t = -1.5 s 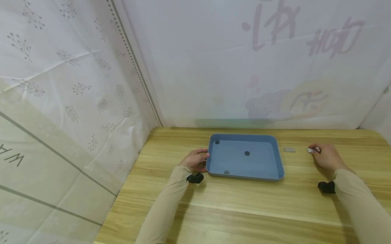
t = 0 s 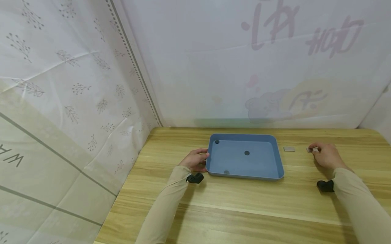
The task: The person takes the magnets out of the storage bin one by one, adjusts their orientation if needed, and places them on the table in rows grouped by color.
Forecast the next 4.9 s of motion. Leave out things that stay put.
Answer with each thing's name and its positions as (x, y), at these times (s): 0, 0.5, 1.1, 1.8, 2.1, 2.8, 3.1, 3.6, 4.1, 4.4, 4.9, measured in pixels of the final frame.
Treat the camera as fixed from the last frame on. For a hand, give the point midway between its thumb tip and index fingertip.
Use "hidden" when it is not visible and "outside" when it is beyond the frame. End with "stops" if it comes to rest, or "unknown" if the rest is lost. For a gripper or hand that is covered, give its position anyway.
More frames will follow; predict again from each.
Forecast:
right hand: (308, 150) (309, 150) (305, 140) (270, 135) (258, 139) (246, 149) (245, 152) (244, 154) stops

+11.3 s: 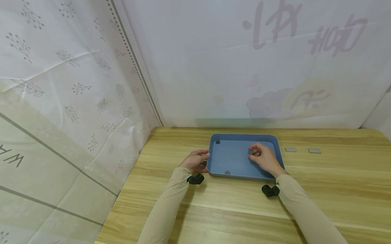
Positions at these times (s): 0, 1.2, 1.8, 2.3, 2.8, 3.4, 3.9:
dark round magnet: (250, 152) (251, 150) (258, 149) (265, 149) (273, 149) (283, 150) (289, 151)
right hand: (244, 153) (245, 152) (252, 150) (260, 150) (267, 150) (277, 151) (283, 152)

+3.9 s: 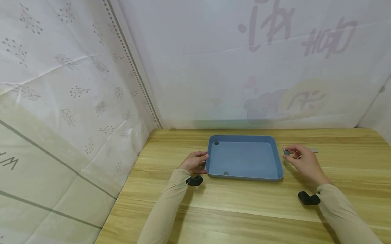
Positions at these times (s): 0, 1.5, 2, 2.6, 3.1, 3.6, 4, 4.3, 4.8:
dark round magnet: (287, 152) (287, 162) stops
right hand: (281, 154) (281, 163) (281, 164) (281, 164) (282, 163) (282, 158) (273, 153) (265, 154) (251, 158)

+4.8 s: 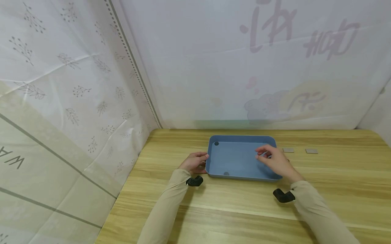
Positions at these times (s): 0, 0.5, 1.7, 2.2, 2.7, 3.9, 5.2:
right hand: (252, 155) (232, 161) (223, 174) stops

